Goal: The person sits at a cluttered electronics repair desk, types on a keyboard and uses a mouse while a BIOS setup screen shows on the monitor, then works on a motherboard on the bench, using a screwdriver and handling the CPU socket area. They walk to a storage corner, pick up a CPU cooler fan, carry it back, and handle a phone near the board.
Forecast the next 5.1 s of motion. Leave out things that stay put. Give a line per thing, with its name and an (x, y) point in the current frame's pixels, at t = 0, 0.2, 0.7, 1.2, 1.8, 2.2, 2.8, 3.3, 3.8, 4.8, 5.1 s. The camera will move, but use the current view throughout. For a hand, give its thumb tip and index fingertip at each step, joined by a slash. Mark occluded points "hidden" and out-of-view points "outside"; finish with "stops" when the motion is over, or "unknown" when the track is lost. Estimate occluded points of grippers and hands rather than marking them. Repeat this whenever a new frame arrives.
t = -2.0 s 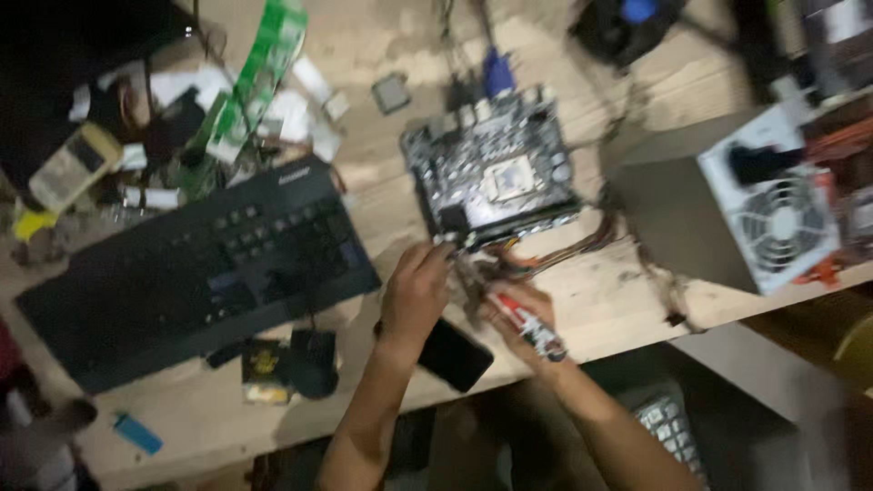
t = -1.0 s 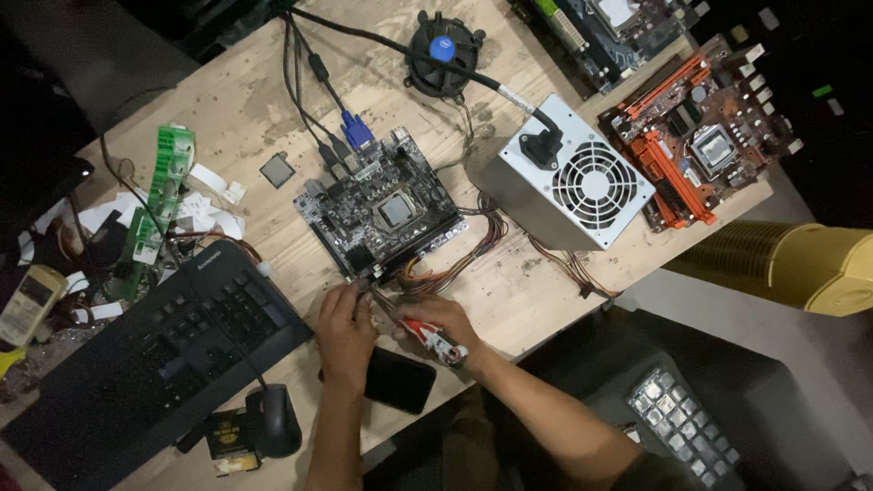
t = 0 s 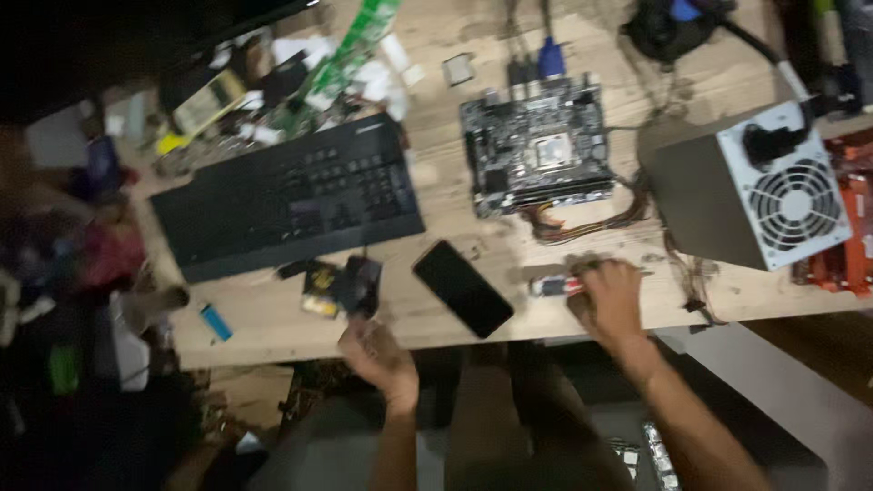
red-handled pliers: (567, 284) (557, 271) (542, 252) (553, 257) (558, 258) (546, 252) (549, 254) (543, 259) (536, 261) stops
left hand: (369, 337)/(356, 310) (323, 334)/(340, 335) (314, 321)/(348, 337) (366, 315)/(348, 342) (384, 322)/(339, 337) (311, 302)/(247, 299) (353, 238)/(323, 175) (356, 225)/(325, 161) (337, 175)/(325, 144) (267, 272)/(257, 262) (275, 270)/(266, 260)
right hand: (572, 299)/(574, 272) (574, 283)/(571, 253) (573, 263)/(583, 244) (578, 275)/(589, 251) (576, 277)/(591, 249) (575, 267)/(583, 249) (571, 266)/(583, 246) (578, 251)/(596, 226) (598, 242)/(605, 230) (360, 195)/(339, 162) (354, 207)/(331, 162)

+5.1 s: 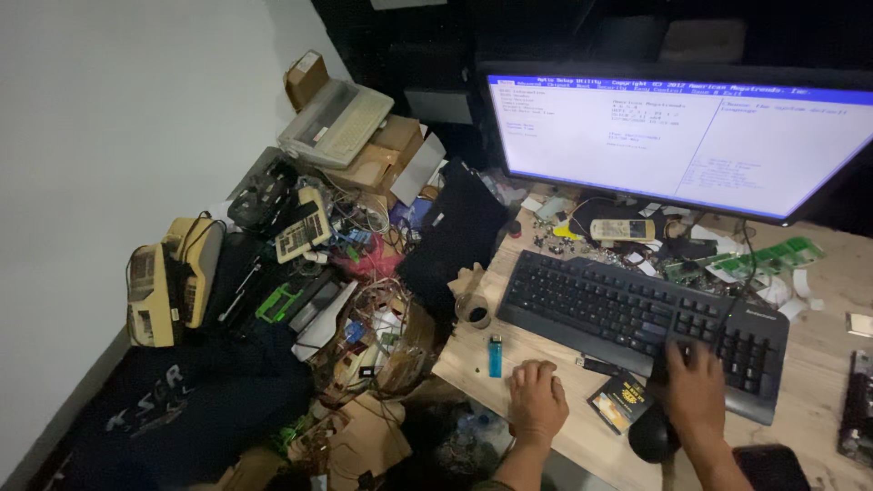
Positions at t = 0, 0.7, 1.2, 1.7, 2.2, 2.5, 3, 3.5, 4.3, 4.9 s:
left hand: (557, 382)/(553, 369) (557, 396)/(552, 381) (560, 385)/(554, 372) (561, 383)/(553, 365) (554, 407)/(549, 394) (557, 399)/(550, 383) (560, 383)/(554, 367) (560, 385)/(554, 369) stops
right hand: (656, 385)/(669, 341) (661, 408)/(683, 376) (660, 397)/(685, 363) (663, 386)/(682, 356) (675, 434)/(680, 423) (664, 398)/(688, 377) (652, 380)/(670, 348) (653, 375)/(671, 345) (633, 365)/(665, 338) (629, 366)/(661, 337)

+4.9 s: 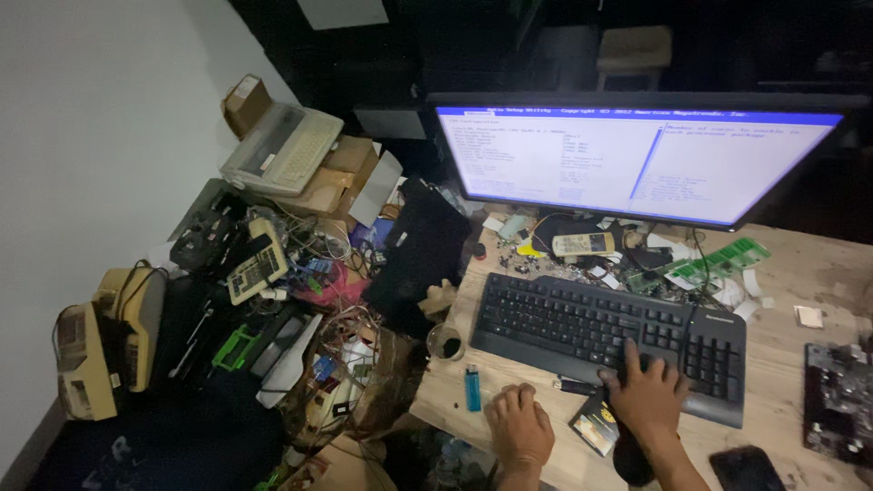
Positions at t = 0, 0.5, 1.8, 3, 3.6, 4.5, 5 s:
small black motherboard: (840, 400) (840, 400) (840, 400) (840, 400) (840, 400) outside outside
left hand: (537, 405)/(529, 391) (538, 415)/(523, 396) outside outside outside outside (871, 478)/outside
right hand: (602, 373)/(630, 341) outside outside outside outside outside outside

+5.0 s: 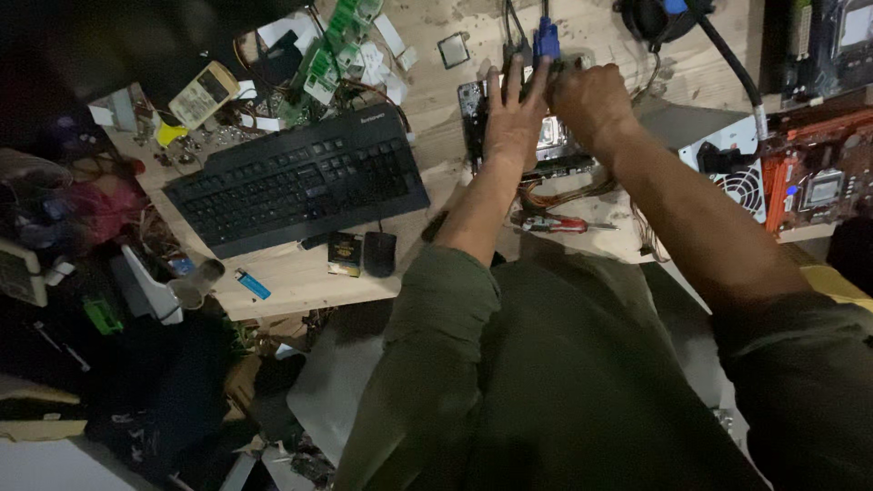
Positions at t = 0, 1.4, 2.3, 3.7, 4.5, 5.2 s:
small black motherboard: (539, 131) (531, 114) (535, 117) (536, 124) (532, 121) (535, 130)
VGA cable with blue plug: (546, 40) (546, 40) (546, 40) (546, 40) (546, 40) (550, 20)
left hand: (515, 134)/(545, 83) (509, 181)/(509, 127) (516, 184)/(514, 124) (508, 187)/(512, 113) (509, 179)/(516, 107) (521, 196)/(517, 114)
right hand: (568, 102)/(568, 93) (562, 193)/(583, 211) (526, 164)/(524, 180) (522, 174)/(519, 191) (538, 93)/(550, 95) outside

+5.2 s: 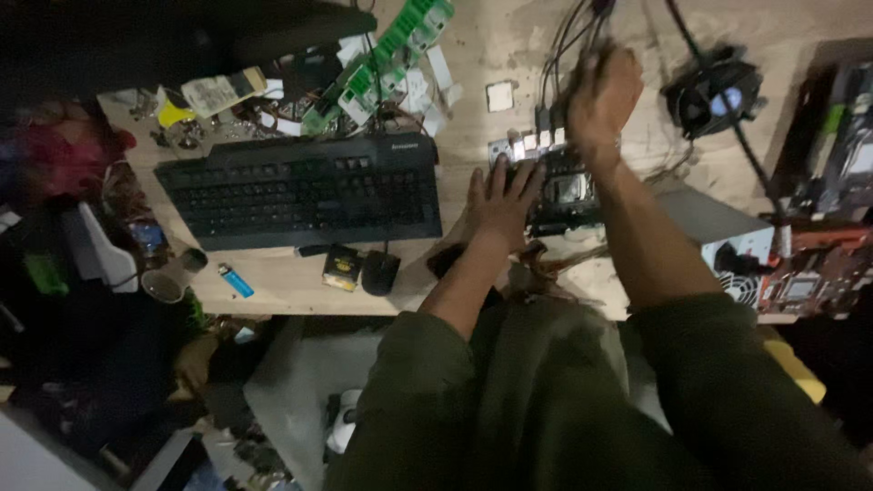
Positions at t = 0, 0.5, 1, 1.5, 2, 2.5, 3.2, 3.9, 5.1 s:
small black motherboard: (554, 185) (555, 185) (557, 189) (556, 180) (556, 178) (556, 177) (557, 170) (561, 189) (482, 339)
round CPU cooler fan: (713, 93) (713, 93) (713, 93) (713, 93) (713, 93) (713, 93) (713, 93) (713, 93) (653, 343)
green RAM stick: (571, 226) (571, 226) (571, 226) (571, 226) (571, 226) (575, 223) (574, 218) (580, 270) (580, 270)
VGA cable with blue plug: (596, 93) (590, 75) (593, 62) stops
black USB cable: (542, 117) (542, 117) (529, 107) stops
black USB cable: (558, 115) (558, 115) (549, 96) (560, 108) stops
left hand: (528, 246)/(540, 167) (527, 243)/(536, 175) (524, 245)/(515, 220) (526, 205)/(492, 155) (534, 215)/(499, 162) (518, 219)/(506, 166) (519, 216)/(503, 159) (539, 193)/(542, 185) (463, 314)/(470, 297)
right hand: (589, 34)/(587, 41) (565, 37)/(568, 30) (518, 61)/(541, 44) (675, 112)/(687, 106) (627, 188)/(631, 169) (626, 214)/(621, 196) (599, 252)/(601, 227) (653, 134)/(736, 109) (722, 410)/(646, 343)

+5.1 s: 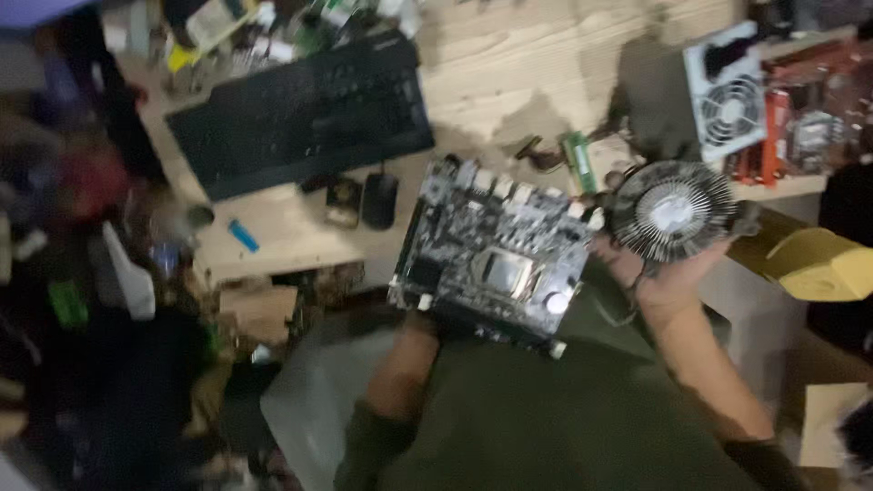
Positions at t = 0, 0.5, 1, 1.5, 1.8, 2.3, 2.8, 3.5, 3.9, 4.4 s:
small black motherboard: (494, 256) (442, 232) (444, 220) (452, 220) (453, 226) (482, 194) (493, 95) (478, 37) (462, 98) hidden
round CPU cooler fan: (671, 211) (728, 232) (758, 212) (768, 214) (750, 210) (675, 217) (590, 29) outside hidden hidden
left hand: (469, 230)/(475, 219) (454, 214)/(457, 200) (432, 283)/(421, 265) (433, 284)/(435, 265) (441, 280)/(436, 258) (464, 179)/(494, 171) (451, 84)/(482, 77) (404, 41)/(409, 57) (438, 240)/(428, 221) (399, 423)/(399, 417)
right hand: (754, 209)/(655, 173) (833, 254)/(730, 181) outside/(766, 159) outside/(779, 161) outside/(775, 157) (734, 217)/(683, 169) (561, 51)/outside (540, 35)/outside (503, 214)/(493, 180) (381, 256)/(379, 237)

